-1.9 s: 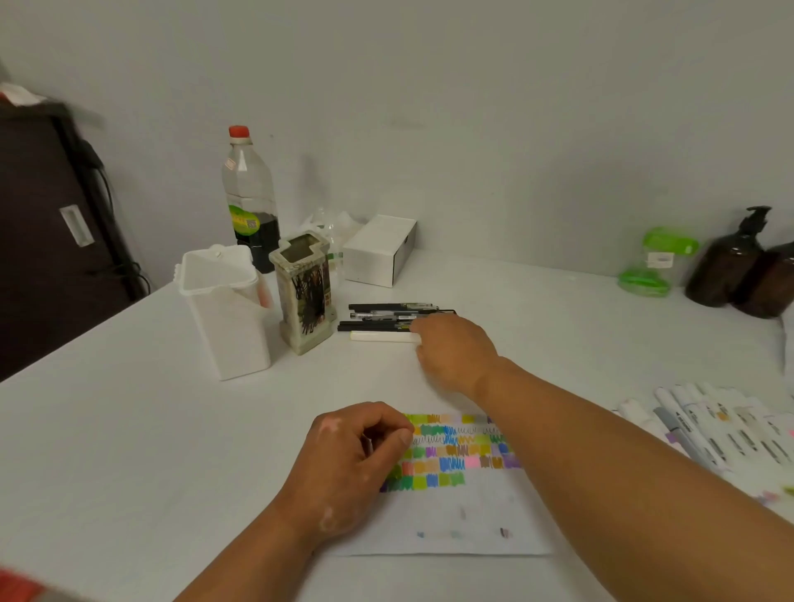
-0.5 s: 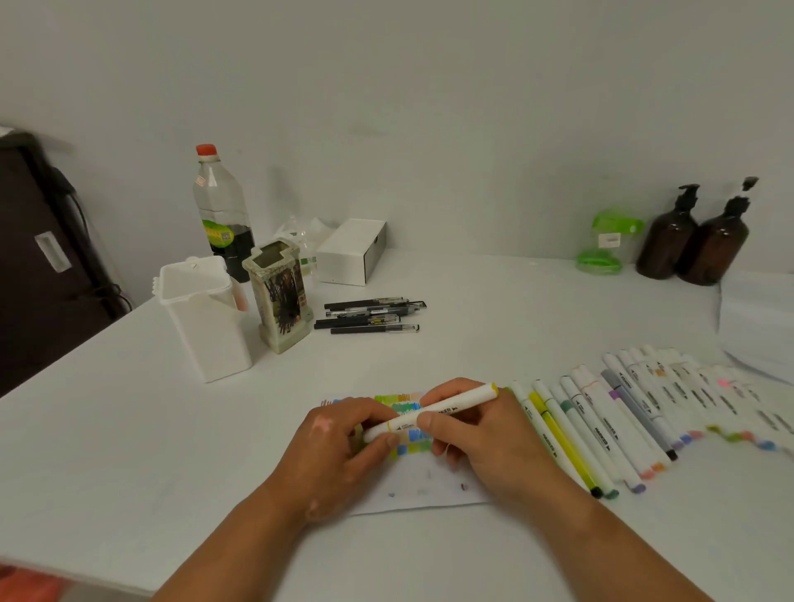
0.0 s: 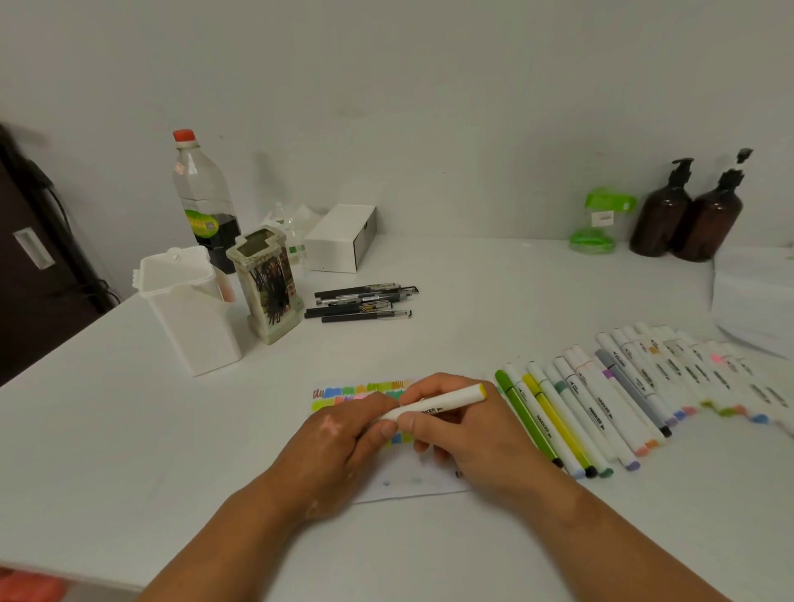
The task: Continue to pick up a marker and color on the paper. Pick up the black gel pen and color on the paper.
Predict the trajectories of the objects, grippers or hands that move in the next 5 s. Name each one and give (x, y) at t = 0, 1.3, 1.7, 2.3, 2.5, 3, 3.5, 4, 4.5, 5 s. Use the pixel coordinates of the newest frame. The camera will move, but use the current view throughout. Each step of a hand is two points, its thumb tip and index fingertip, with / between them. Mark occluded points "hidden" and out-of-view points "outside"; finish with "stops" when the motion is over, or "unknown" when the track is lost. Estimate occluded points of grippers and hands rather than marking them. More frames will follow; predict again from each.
white marker with yellow tip: (428, 406) (478, 402) (481, 401) (510, 380) (492, 385) (458, 391) (435, 400) (426, 440) (507, 431) (493, 420)
left hand: (395, 417)/(409, 418) (420, 466)/(408, 412) (421, 468)/(407, 412) (352, 390)/(367, 386) (365, 396)/(363, 372) (376, 404)/(393, 383) (378, 410)/(386, 387) (378, 405)/(388, 389) (350, 398)/(351, 388) (342, 386)/(344, 385)
right hand: (399, 416)/(403, 407) (447, 416)/(447, 421) (449, 411)/(452, 418) (463, 385)/(465, 388) (449, 388)/(448, 388) (445, 389)/(439, 384) (417, 401)/(415, 386) (433, 417)/(431, 423) (499, 424)/(506, 415) (415, 321)/(406, 313)

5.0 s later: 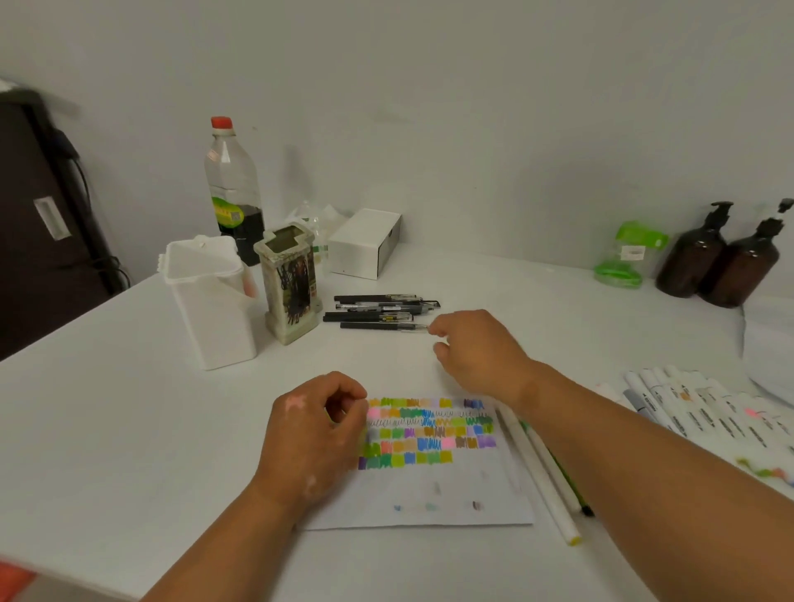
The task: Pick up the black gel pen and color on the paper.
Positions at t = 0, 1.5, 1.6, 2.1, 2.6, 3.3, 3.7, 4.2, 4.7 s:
black gel pen with clear cap: (386, 326) (441, 417) (448, 420) (506, 421) (487, 435) (485, 435) (489, 432) (499, 431) (505, 425)
left hand: (363, 400)/(366, 399) (419, 426)/(425, 429) (422, 428)/(427, 430) (413, 499)/(399, 429) (431, 494)/(416, 427) (428, 493)/(414, 426) (430, 494)/(414, 428) (420, 474)/(413, 418) (379, 426)/(392, 420)
right hand: (441, 339)/(431, 328) (413, 424)/(417, 420) (416, 430)/(423, 425) (467, 424)/(458, 428) (444, 456)/(444, 460) (440, 453)/(440, 456) (441, 451)/(446, 456) (451, 448)/(462, 459) (466, 426)/(460, 424)

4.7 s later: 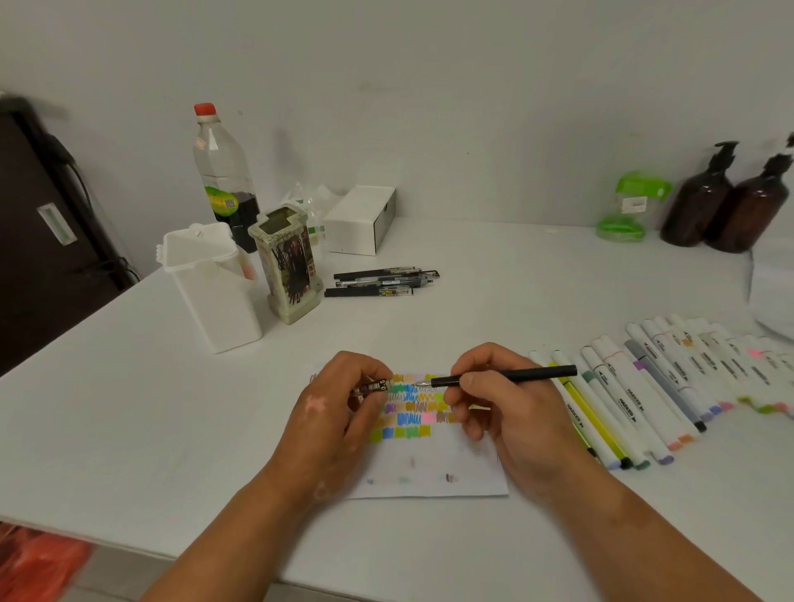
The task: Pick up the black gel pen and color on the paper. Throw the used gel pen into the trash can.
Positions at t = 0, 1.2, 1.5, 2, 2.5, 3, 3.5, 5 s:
black gel pen with clear cap: (499, 377) (395, 353) (151, 482) hidden hidden hidden hidden hidden
black gel pen with clear cap: (368, 292) (368, 292) (368, 292) (368, 292) (368, 292) (368, 292) (368, 292) (449, 332)
left hand: (380, 390)/(391, 383) (366, 381)/(368, 357) (118, 537)/(125, 498) outside outside outside (337, 406)/(339, 397) (437, 321)/(437, 296)
right hand: (461, 382)/(455, 379) (418, 412)/(431, 384) (321, 567)/(327, 542) outside outside outside (469, 419)/(476, 426) (499, 347)/(501, 345)

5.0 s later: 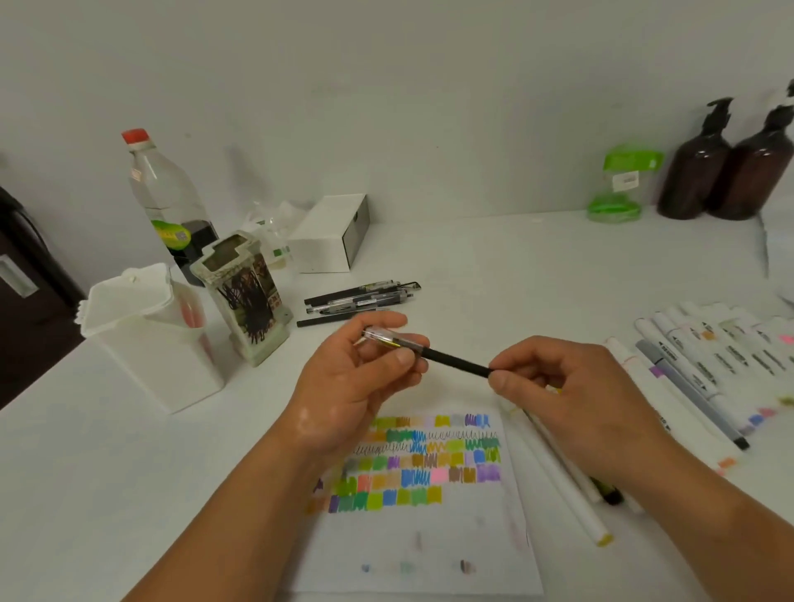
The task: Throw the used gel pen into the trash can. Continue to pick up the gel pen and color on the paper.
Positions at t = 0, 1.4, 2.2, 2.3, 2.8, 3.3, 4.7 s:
black gel pen with clear cap: (434, 355) (480, 433) (481, 437) (481, 438) (512, 408) (495, 423) (509, 449)
left hand: (411, 356)/(410, 324) (418, 544)/(391, 445) (416, 544)/(390, 449) (417, 545)/(391, 449) (314, 460)/(330, 439) (358, 478)/(357, 453) (405, 498)/(370, 469)
right hand: (489, 377)/(492, 376) (430, 475)/(424, 478) (428, 477)/(432, 485) (431, 472)/(436, 482) (450, 431)/(459, 448) (452, 435)/(449, 444) (494, 464)/(483, 427)

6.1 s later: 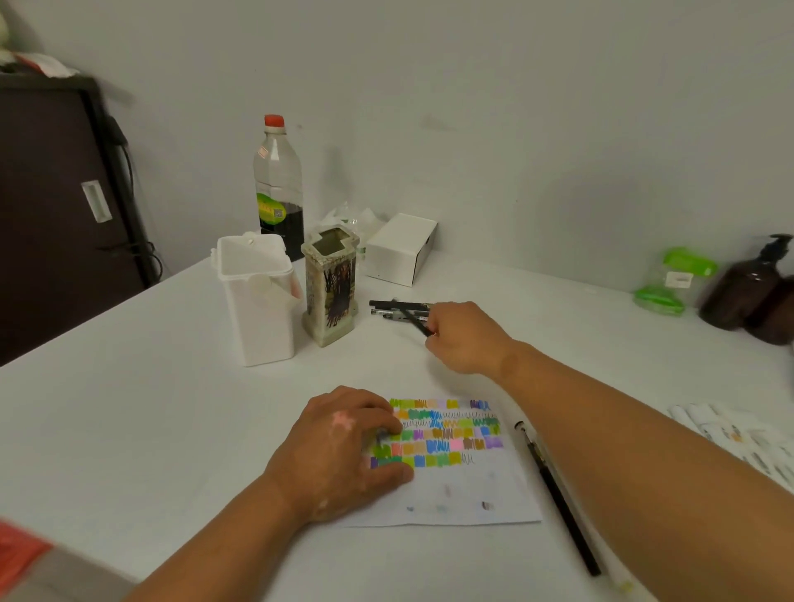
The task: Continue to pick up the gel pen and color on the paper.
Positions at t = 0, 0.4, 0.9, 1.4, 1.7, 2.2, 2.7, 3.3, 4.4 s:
black capless gel pen: (418, 323) (539, 409) (522, 462) (524, 458) (530, 458) (560, 458) (502, 548) outside hidden
left hand: (417, 470)/(406, 421) (411, 482)/(403, 431) (383, 506)/(380, 447) (382, 506)/(379, 446) (385, 506)/(381, 446) (373, 479)/(367, 449) (419, 526)/(421, 508) outside outside
right hand: (434, 336)/(436, 339) (482, 409)/(473, 407) (471, 473)/(469, 477) (470, 468)/(475, 479) (471, 469)/(480, 483) (509, 441)/(502, 448) (460, 536)/(449, 502) outside outside

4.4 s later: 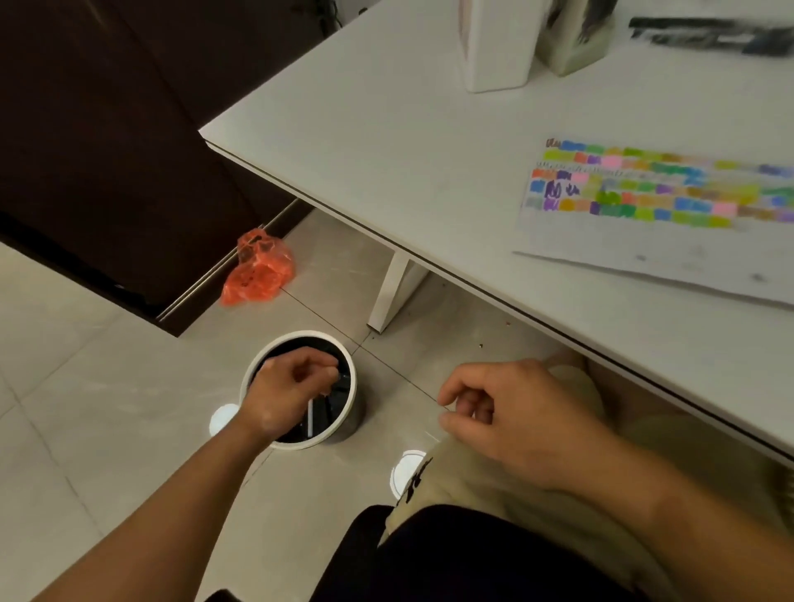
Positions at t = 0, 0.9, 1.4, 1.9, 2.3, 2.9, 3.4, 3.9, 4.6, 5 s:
gray retractable gel pen: (726, 45) (726, 45) (724, 64) outside outside outside outside outside outside outside
left hand: (332, 373)/(337, 367) (713, 42)/(729, 26) (719, 45)/(723, 50) outside (748, 245)/(736, 172) (757, 250)/(743, 170) (752, 248)/(730, 169) (745, 249)/(722, 170) (742, 250)/(724, 170) (750, 248)/(726, 168)
right hand: (436, 417)/(440, 410) outside outside outside outside outside outside (791, 200)/outside outside outside

